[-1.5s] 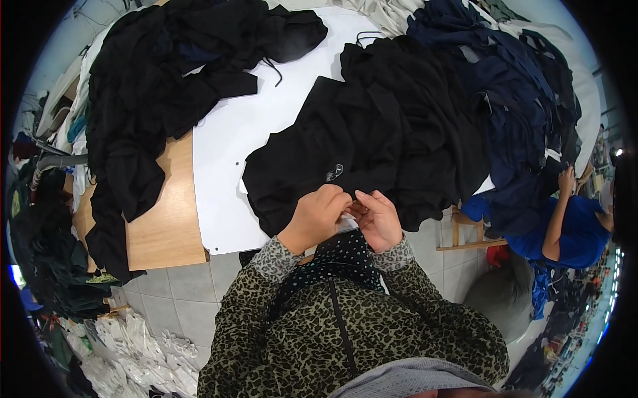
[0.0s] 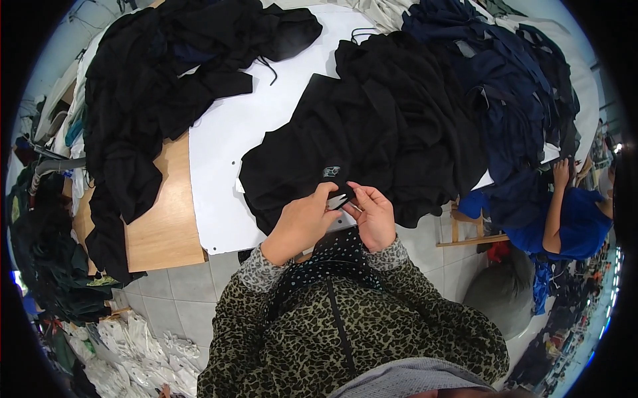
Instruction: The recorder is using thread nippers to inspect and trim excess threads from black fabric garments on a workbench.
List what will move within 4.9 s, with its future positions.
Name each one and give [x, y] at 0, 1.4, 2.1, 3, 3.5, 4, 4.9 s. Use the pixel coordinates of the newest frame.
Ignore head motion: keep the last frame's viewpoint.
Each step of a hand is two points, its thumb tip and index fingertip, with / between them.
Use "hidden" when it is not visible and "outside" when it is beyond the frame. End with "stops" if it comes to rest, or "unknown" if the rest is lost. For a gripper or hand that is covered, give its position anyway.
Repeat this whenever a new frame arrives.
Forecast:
left hand: [338, 214]/[334, 186] [316, 208]/[315, 193] [284, 186]/[284, 191] [286, 189]/[286, 195] [303, 200]/[302, 200] [309, 207]/[307, 192] [315, 220]/[318, 202]
right hand: [360, 189]/[354, 186] [352, 193]/[357, 178] [390, 158]/[372, 172] [384, 160]/[375, 173] [360, 176]/[359, 179] [335, 203]/[329, 182] [343, 215]/[340, 198]

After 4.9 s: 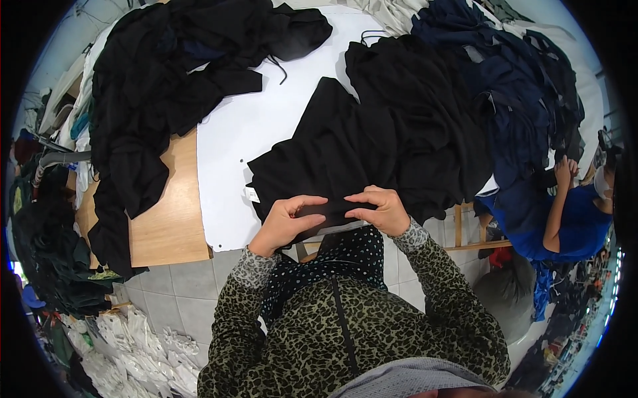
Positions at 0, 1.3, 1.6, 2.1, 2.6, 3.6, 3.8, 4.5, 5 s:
red-handled thread nippers: hidden [343, 203] [337, 199] [341, 207] [347, 214] [324, 189] [334, 203] [334, 205] [298, 200]
left hand: [322, 219]/[325, 202] [343, 200]/[339, 199] [342, 199]/[341, 198] [324, 197]/[323, 192] [342, 211]/[345, 202] [324, 205]/[321, 179] [335, 216]/[328, 193] [336, 213]/[329, 194] [315, 207]/[308, 196]
right hand: [350, 215]/[347, 198] [342, 210]/[344, 203] [344, 213]/[346, 206] [348, 211]/[352, 201] [348, 209]/[351, 199] [345, 201]/[349, 198] [346, 201]/[348, 198] [348, 201]/[352, 193] [357, 200]/[358, 192]

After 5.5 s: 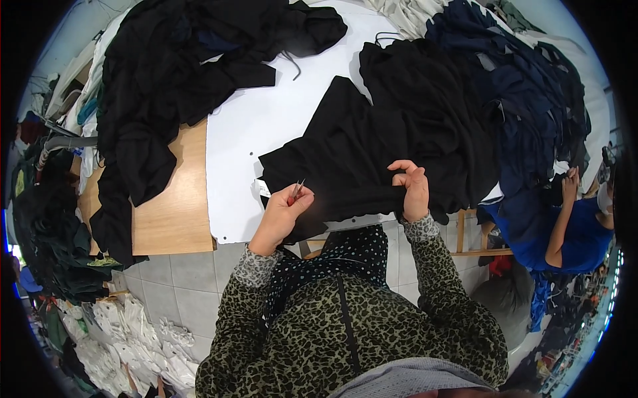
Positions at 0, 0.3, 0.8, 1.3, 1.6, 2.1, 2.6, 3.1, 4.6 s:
red-handled thread nippers: [295, 192] [291, 191] [302, 193] [298, 186] [311, 188] [331, 189] [331, 190] [333, 188] [337, 188]
left hand: [312, 196]/[312, 199] [307, 196]/[308, 200] [319, 196]/[316, 200] [315, 188]/[315, 193] [326, 190]/[325, 193] [344, 196]/[343, 195] [349, 197]/[348, 196] [350, 196]/[350, 198] [345, 198]/[343, 198]
right hand: [421, 164]/[390, 169] [418, 164]/[388, 169] [362, 197]/[363, 191] [353, 198]/[351, 193] [362, 199]/[357, 196] [361, 200]/[355, 197] stops

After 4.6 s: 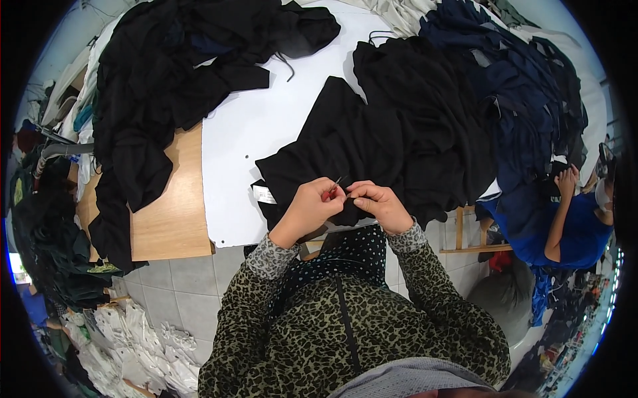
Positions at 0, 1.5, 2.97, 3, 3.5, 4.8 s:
red-handled thread nippers: [333, 189] [287, 193] [232, 194] [238, 198] [278, 221] [273, 226]
left hand: [342, 198]/[339, 199] [304, 199]/[300, 198] [250, 194]/[247, 194] [255, 198]/[249, 197] [274, 213]/[273, 207] [270, 214]/[265, 213]
right hand: [354, 202]/[350, 199] [397, 168]/[391, 181] [383, 206]/[383, 189] [383, 201]/[386, 185] [419, 183]/[426, 183] [414, 182]/[427, 179]

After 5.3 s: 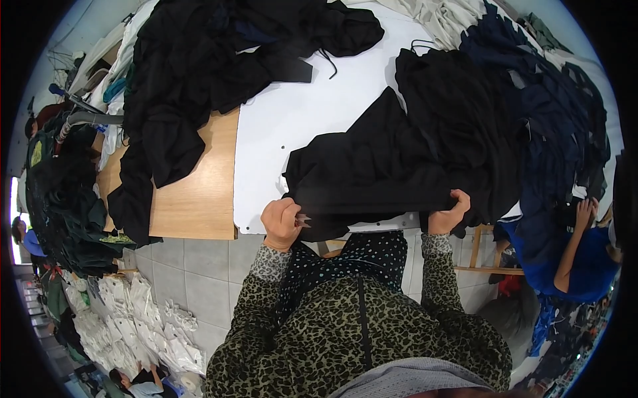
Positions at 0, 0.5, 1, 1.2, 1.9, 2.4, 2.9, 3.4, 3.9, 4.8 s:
red-handled thread nippers: [301, 220] [302, 220] [308, 229] [323, 227] [351, 211] [352, 209] [354, 206] [355, 204] [371, 205] [363, 203]
left hand: [298, 208]/[296, 205] [300, 209]/[298, 206] [312, 215]/[308, 214] [327, 225]/[322, 218] [372, 219]/[371, 197] [364, 213]/[365, 198] [365, 216]/[369, 203] [372, 214]/[371, 199] [373, 207]/[372, 203] [363, 216]/[357, 195]
right hand: [439, 194]/[453, 191] [432, 196]/[446, 189] [354, 222]/[339, 221] [376, 198]/[364, 196] [397, 202]/[384, 200] [375, 236]/[374, 231] [378, 216]/[379, 200] stops

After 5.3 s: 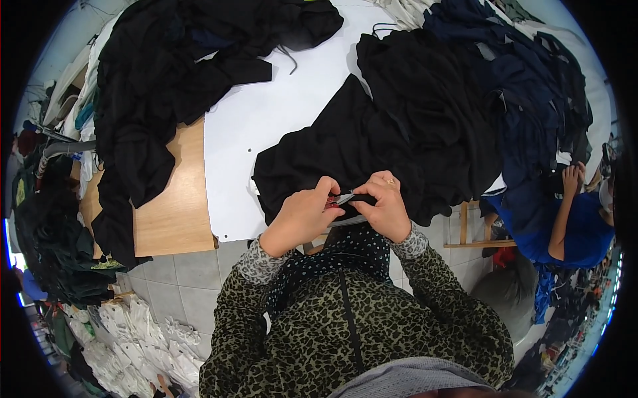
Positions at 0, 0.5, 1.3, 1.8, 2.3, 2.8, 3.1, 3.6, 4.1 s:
red-handled thread nippers: [339, 200] [338, 201] [337, 197] [325, 187] [328, 195] [325, 184] [327, 187] [341, 197] [340, 197]
left hand: [341, 211]/[332, 192] [341, 212]/[333, 192] [340, 208]/[331, 187] [338, 198]/[331, 176] [352, 211]/[347, 186] [343, 200]/[335, 186] [347, 203]/[344, 189] [346, 200]/[343, 190] [346, 202]/[341, 198]

